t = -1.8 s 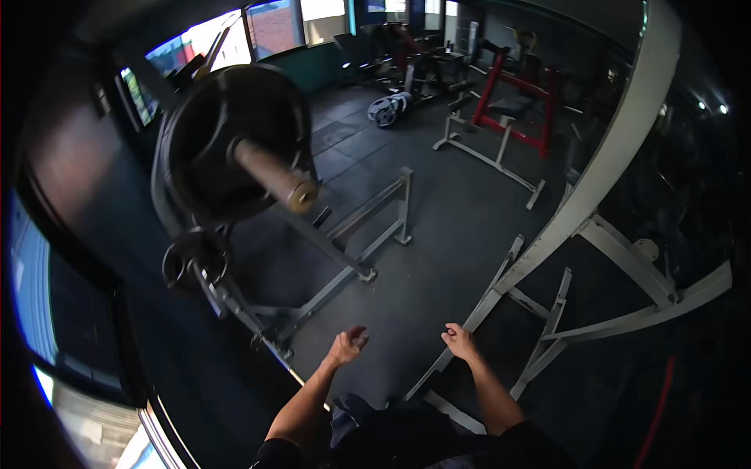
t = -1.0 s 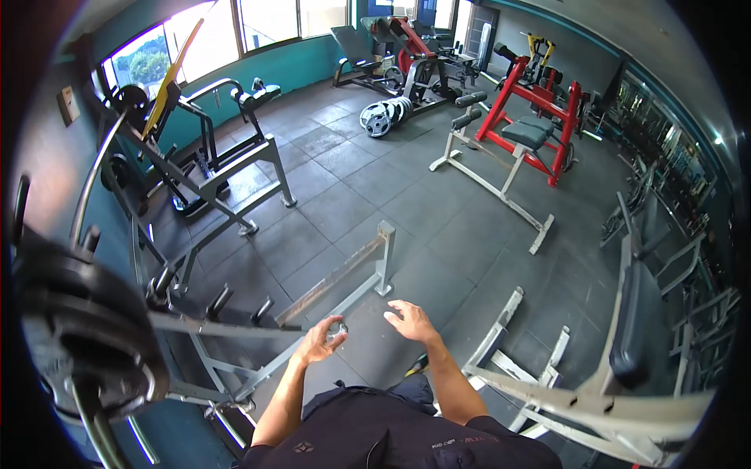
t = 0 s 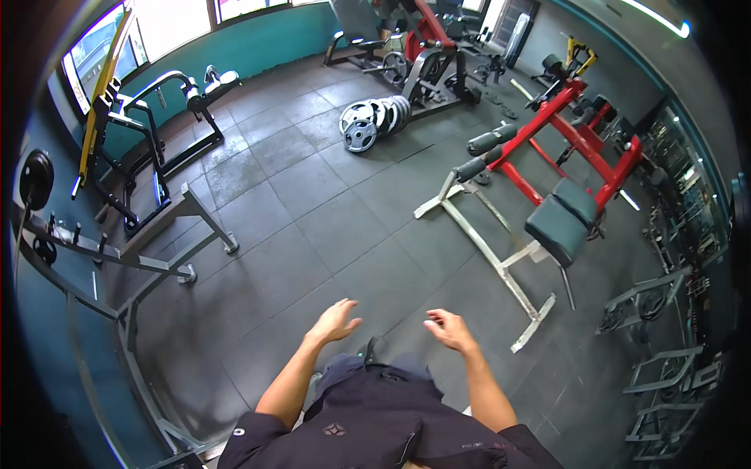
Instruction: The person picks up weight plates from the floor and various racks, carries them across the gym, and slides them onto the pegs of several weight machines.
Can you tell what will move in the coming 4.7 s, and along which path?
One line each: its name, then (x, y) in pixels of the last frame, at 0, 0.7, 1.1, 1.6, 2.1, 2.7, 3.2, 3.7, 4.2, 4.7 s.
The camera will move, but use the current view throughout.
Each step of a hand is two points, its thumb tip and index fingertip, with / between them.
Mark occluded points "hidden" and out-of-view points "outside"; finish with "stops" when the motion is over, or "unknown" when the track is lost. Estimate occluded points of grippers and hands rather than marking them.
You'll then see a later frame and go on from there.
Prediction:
black weight plate: (360, 136) (360, 136) (360, 136) (360, 136) (357, 133) (348, 135) (367, 127) (434, 109) (481, 101) (498, 115)
left hand: (359, 323)/(355, 304) (326, 178)/(318, 177) (303, 131)/(300, 132) (350, 97)/(350, 98) (333, 107)/(332, 110) (323, 109)/(320, 112) (370, 118)/(357, 127) (437, 112)/(435, 116) (481, 102)/(479, 105) (496, 115)/(495, 117)
right hand: (425, 324)/(428, 313) (384, 131)/(384, 129) (349, 103)/(350, 106) (362, 110)/(364, 115) (365, 135)/(375, 136) (351, 138)/(356, 140) (365, 118)/(369, 121) (431, 108)/(440, 110) (474, 102)/(482, 104) (494, 113)/(496, 115)

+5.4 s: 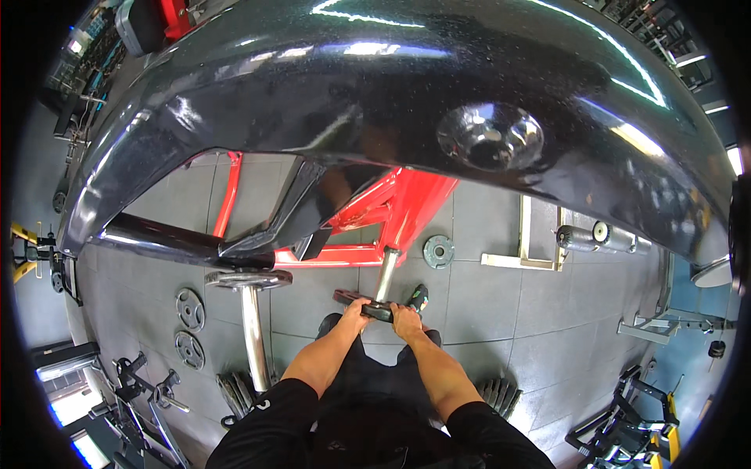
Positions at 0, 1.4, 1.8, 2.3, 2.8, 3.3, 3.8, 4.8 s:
black weight plate: (371, 307) (396, 260) hidden hidden hidden hidden hidden hidden
left hand: (369, 299)/(368, 298) (408, 309)/(395, 309) (529, 311)/(517, 305) (600, 314)/(590, 310) (615, 425)/(610, 423) (596, 462)/(592, 460) outside outside
right hand: (395, 314)/(394, 305) (442, 328)/(449, 325) (519, 357)/(516, 357) (583, 398)/(579, 397) (579, 451)/(576, 450) outside outside outside

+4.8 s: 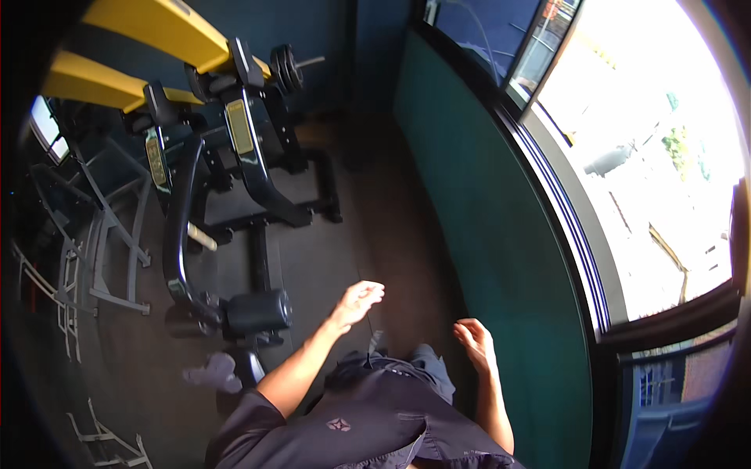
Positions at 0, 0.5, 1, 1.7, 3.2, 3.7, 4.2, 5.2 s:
black weight plate: (292, 68) (292, 68) (292, 68) (292, 71) (379, 71) (400, 138) (425, 303) outside
left hand: (378, 298)/(381, 288) (354, 165)/(352, 175) (304, 129)/(303, 142) (295, 82)/(283, 97) (391, 74)/(391, 84) (406, 129)/(406, 153) (427, 295)/(429, 311) outside
right hand: (459, 326)/(458, 324) (456, 149)/(455, 152) (363, 61)/(363, 61) (296, 57)/(289, 53) (372, 64)/(363, 66) (396, 128)/(388, 152) (410, 310)/(392, 295) outside

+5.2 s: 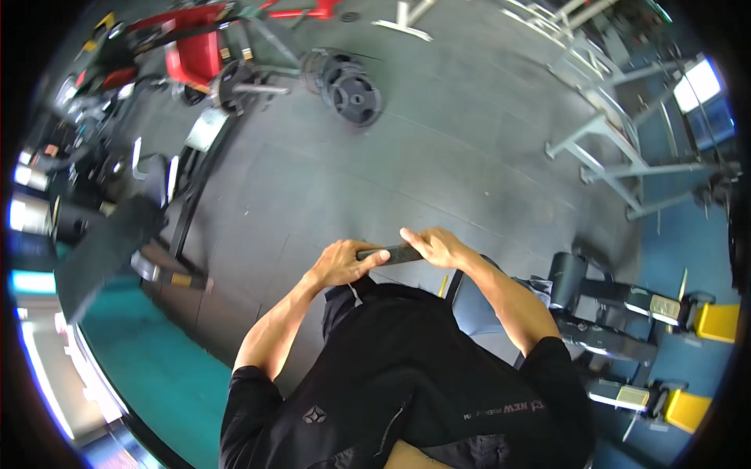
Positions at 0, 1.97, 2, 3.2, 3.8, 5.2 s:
black weight plate: (391, 254) outside outside outside outside outside
left hand: (388, 255)/(380, 253) outside outside outside outside outside
right hand: (404, 232)/(421, 257) outside outside outside/(303, 0) outside outside

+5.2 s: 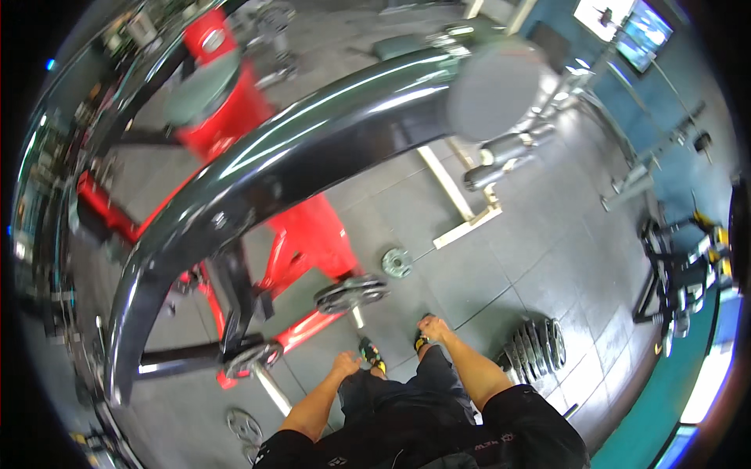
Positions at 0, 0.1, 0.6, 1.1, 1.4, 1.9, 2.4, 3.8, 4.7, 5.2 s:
left hand: (362, 359)/(354, 353) (384, 348)/(377, 342) (538, 272)/(534, 262) (606, 254)/(605, 251) (645, 279)/(645, 281) (675, 308)/(673, 309) (686, 356)/(686, 357) (709, 326)/(710, 323) (701, 270)/(699, 266) (698, 260)/(698, 261)
right hand: (416, 323)/(419, 324) (427, 322)/(429, 323) (551, 281)/(549, 279) (611, 284)/(610, 286) (643, 300)/(641, 303) (680, 318)/(680, 320) (684, 364)/(684, 367) (700, 349)/(701, 348) (714, 276)/(714, 274) (704, 248)/(705, 243)

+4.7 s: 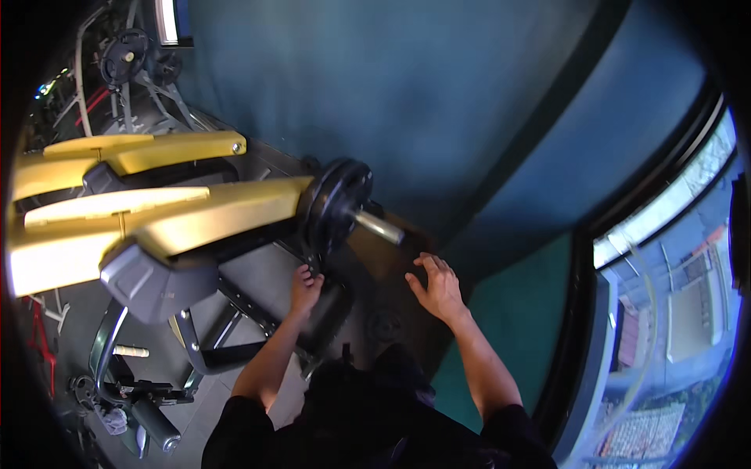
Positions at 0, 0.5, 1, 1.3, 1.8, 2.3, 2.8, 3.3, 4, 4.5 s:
black weight plate: (344, 209) (327, 207) (361, 228) (419, 263) (387, 365) outside hidden hidden hidden hidden
left hand: (318, 275)/(306, 266) (303, 247)/(290, 254) (346, 266)/(329, 264) (412, 297)/(401, 290) (390, 390)/(369, 379) outside unknown
right hand: (407, 276)/(415, 260) (343, 188)/(343, 169) (379, 204)/(372, 192) (440, 249)/(430, 246) (414, 352)/(385, 348) outside unknown

